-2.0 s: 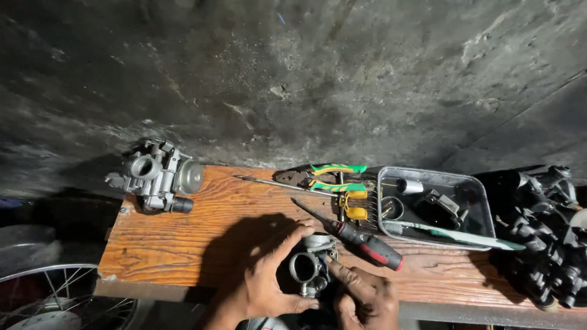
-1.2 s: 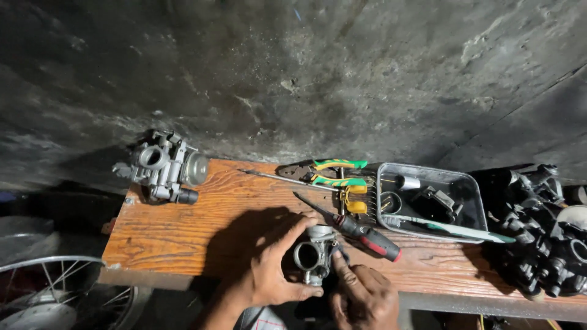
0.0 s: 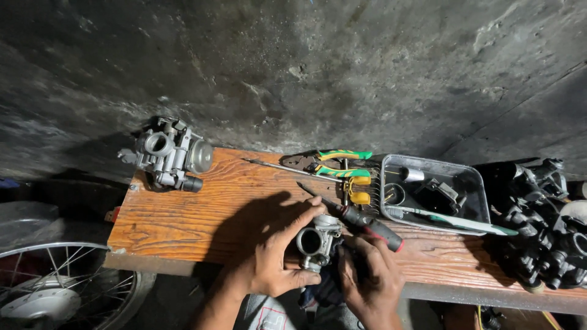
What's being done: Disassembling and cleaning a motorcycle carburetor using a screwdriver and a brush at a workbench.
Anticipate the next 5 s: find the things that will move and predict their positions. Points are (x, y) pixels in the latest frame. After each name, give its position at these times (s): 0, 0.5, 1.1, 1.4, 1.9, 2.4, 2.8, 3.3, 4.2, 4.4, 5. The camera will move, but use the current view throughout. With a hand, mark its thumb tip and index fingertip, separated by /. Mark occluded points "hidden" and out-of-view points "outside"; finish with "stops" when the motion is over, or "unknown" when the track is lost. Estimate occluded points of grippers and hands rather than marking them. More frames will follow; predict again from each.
silver carburetor body: (316, 242) (311, 236) (310, 231) (311, 227) stops
dark blue rag: (333, 273) (338, 280) (325, 278) (318, 272) (321, 272) (309, 279) (305, 281) (308, 277) (307, 272) (309, 272) (307, 276)
left hand: (321, 281)/(322, 209) (297, 260)/(301, 208) (317, 262)/(301, 201) (317, 247)/(303, 196) (316, 249)/(303, 191) (326, 247)/(301, 186) (315, 242)/(301, 193) (317, 236)/(306, 206) (297, 230)/(312, 209) (320, 235)/(310, 210) (313, 233)/(310, 208)
right hand: (342, 253)/(348, 238) (353, 257)/(360, 253) (338, 237)/(343, 225) (334, 235)/(336, 231) (347, 245)/(351, 233) (328, 252)/(326, 244) (325, 259)/(318, 248) (331, 253)/(326, 237) (313, 258)/(314, 252) (321, 256)/(327, 241) (319, 258)/(320, 246)

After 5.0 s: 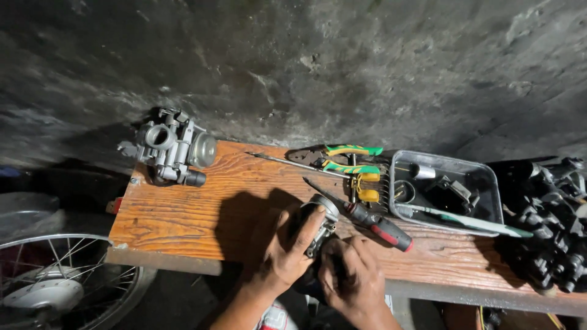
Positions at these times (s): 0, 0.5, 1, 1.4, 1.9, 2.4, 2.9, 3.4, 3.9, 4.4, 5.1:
dark blue rag: (314, 278) (318, 276) (323, 272) (325, 274) (324, 275) (323, 276) (321, 274) (322, 272) (319, 269) (335, 274) (341, 274)
left hand: (320, 233)/(319, 209) (301, 234)/(328, 209) (321, 233)/(327, 211) (325, 232)/(327, 212) (329, 237)/(328, 212) (321, 233)/(331, 215) (321, 236)/(327, 212) (325, 239)/(327, 212) (322, 239)/(321, 210) (329, 233)/(317, 206) (335, 253)/(300, 199)
right hand: (326, 259)/(327, 246) (332, 255)/(333, 247) (332, 250)/(340, 236) (338, 243)/(350, 232) (339, 242)/(350, 240) (340, 239)/(345, 240) (334, 247)/(338, 237) (336, 244)/(336, 235) (328, 257)/(320, 253) (367, 262)/(362, 257) (363, 256)/(372, 238)

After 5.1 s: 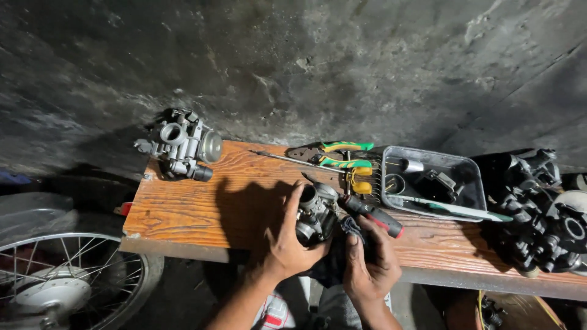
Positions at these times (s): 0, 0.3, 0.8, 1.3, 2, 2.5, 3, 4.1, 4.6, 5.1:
silver carburetor body: (316, 214) (307, 211) (296, 202) (300, 211) (305, 203) (313, 211) (325, 222) (325, 215) (312, 235) (317, 237)
dark blue rag: (336, 255) (334, 251) (331, 252) (328, 250) (322, 252) (325, 253) (339, 255) (338, 249) (357, 233) (351, 239)
left hand: (331, 236)/(298, 186) (327, 234)/(294, 196) (327, 221)/(275, 193) (317, 232)/(282, 185) (313, 205)/(302, 194) (311, 215)/(296, 206) (326, 241)/(282, 218) (320, 220)/(285, 207) (299, 231)/(303, 201) (324, 243)/(312, 206)
right hand: (356, 238)/(364, 221) (352, 232)/(363, 218) (358, 231)/(372, 215) (353, 233)/(367, 216) (352, 234)/(364, 221) (346, 266)/(337, 247) (354, 258)/(354, 226) (349, 254)/(363, 230) (372, 250)/(391, 239) (363, 259)/(351, 237)

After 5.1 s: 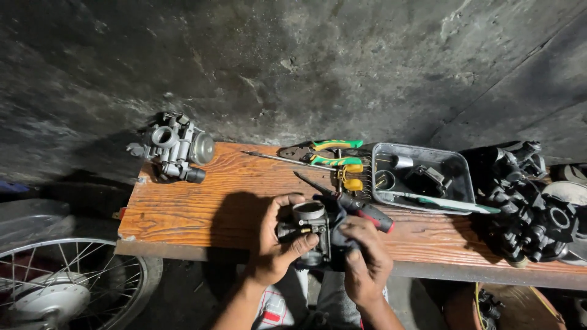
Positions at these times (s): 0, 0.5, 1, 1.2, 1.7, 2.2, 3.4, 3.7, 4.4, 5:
silver carburetor body: (307, 233) (316, 231) (323, 228) (317, 226) (315, 225) (323, 225) (331, 225) (326, 225) (332, 230) (331, 233)
dark blue rag: (341, 234) (351, 232) (359, 225) (356, 224) (355, 221) (350, 225) (355, 222) (357, 229) (355, 220) (361, 229)
left hand: (313, 239)/(303, 203) (329, 245)/(313, 204) (336, 260)/(314, 195) (331, 256)/(311, 192) (336, 249)/(305, 193) (339, 248)/(319, 194) (333, 254)/(325, 194) (328, 253)/(322, 191) (340, 248)/(332, 198) (336, 254)/(330, 202)
right hand: (352, 253)/(341, 232) (346, 241)/(355, 223) (357, 226)/(365, 217) (358, 225)/(367, 217) (364, 233)/(380, 218) (344, 235)/(354, 214) (359, 242)/(350, 226) (368, 240)/(378, 228) (352, 245)/(346, 224) (366, 250)/(361, 238)

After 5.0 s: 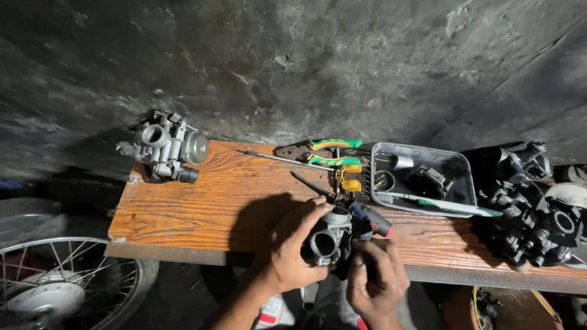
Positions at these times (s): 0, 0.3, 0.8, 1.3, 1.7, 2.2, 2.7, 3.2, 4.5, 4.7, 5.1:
silver carburetor body: (327, 238) (323, 235) (324, 226) (317, 231) (321, 231) (320, 224) (323, 226) (324, 226) (320, 219) (316, 217) (313, 216)
dark blue rag: (358, 234) (360, 243) (362, 245) (355, 240) (354, 230) (348, 231) (349, 234) (348, 231) (350, 226) stops
left hand: (332, 259)/(326, 206) (320, 267)/(325, 201) (309, 251)/(318, 199) (321, 239)/(317, 211) (317, 237)/(320, 212) (318, 237)/(314, 203) (323, 239)/(320, 207) (319, 235)/(319, 207) (318, 233)/(314, 198) (317, 230)/(312, 195) (316, 230)/(307, 193)
right hand: (363, 256)/(358, 243) (373, 254)/(379, 239) (373, 253)/(381, 238) (374, 254)/(383, 240) (345, 238)/(356, 237) (341, 246)/(347, 247) (348, 240)/(354, 236) (344, 241)/(347, 241) (340, 243)/(349, 240) stops

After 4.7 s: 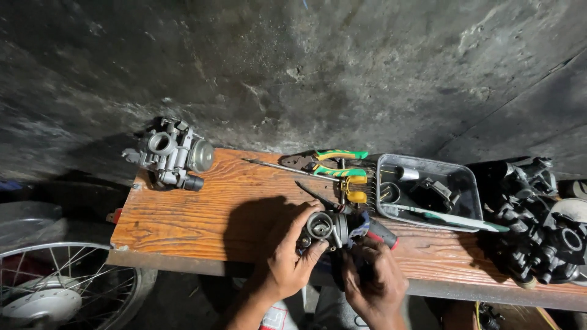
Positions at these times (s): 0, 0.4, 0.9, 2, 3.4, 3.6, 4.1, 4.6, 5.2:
silver carburetor body: (323, 229) (321, 228) (316, 224) (310, 221) (316, 233) (316, 232) (317, 231) (316, 232) (321, 234)
dark blue rag: (355, 237) (354, 235) (351, 239) (348, 240) (351, 239) (351, 239) (352, 238) (346, 224) (346, 226)
left hand: (324, 242)/(319, 207) (324, 242)/(315, 204) (306, 233)/(304, 199) (299, 233)/(296, 197) (328, 255)/(307, 203) (328, 256)/(307, 204) (330, 255)/(311, 201) (319, 254)/(313, 202) (323, 254)/(319, 205)
right hand: (345, 257)/(355, 254) (345, 257)/(353, 251) (356, 259)/(365, 258) (353, 259)/(361, 258) (348, 260)/(356, 258) (349, 259)/(358, 258) (350, 258)/(357, 256) (337, 249)/(338, 238) (336, 265)/(332, 245)

